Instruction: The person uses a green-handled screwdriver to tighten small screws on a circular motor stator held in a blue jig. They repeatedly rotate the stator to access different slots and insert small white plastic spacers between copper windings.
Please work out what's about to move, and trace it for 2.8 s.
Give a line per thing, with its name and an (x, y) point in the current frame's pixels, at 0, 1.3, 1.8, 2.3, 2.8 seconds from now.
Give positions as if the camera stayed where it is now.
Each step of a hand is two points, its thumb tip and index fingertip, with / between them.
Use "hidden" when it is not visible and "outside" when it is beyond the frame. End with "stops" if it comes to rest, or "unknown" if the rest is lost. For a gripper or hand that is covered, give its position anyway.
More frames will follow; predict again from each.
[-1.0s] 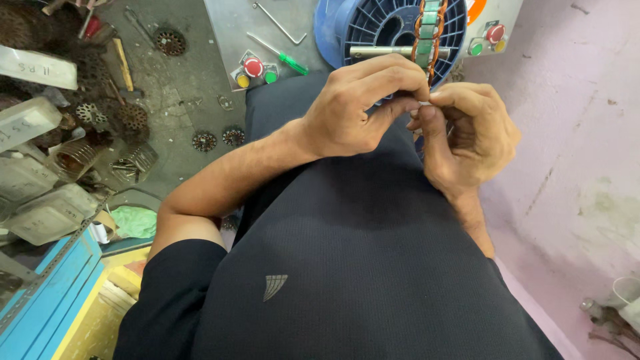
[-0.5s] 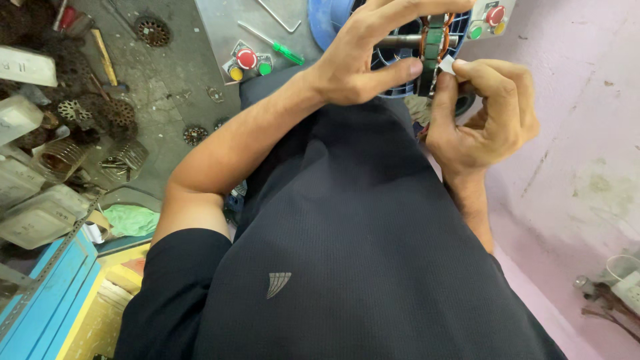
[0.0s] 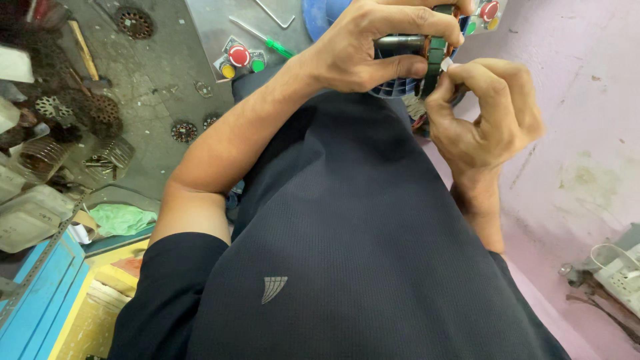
green motor stator with copper windings and shaft: (437, 47) (421, 32) (421, 33) (441, 28) (456, 40)
left hand: (431, 77)/(453, 38) (409, 82)/outside (414, 69)/(444, 3) (425, 42)/(468, 6) (425, 52)/(483, 12)
right hand: (453, 71)/(456, 71) (434, 46)/(449, 32) (436, 39)/(450, 33) (316, 118)/(309, 109) (298, 72)/(306, 59)

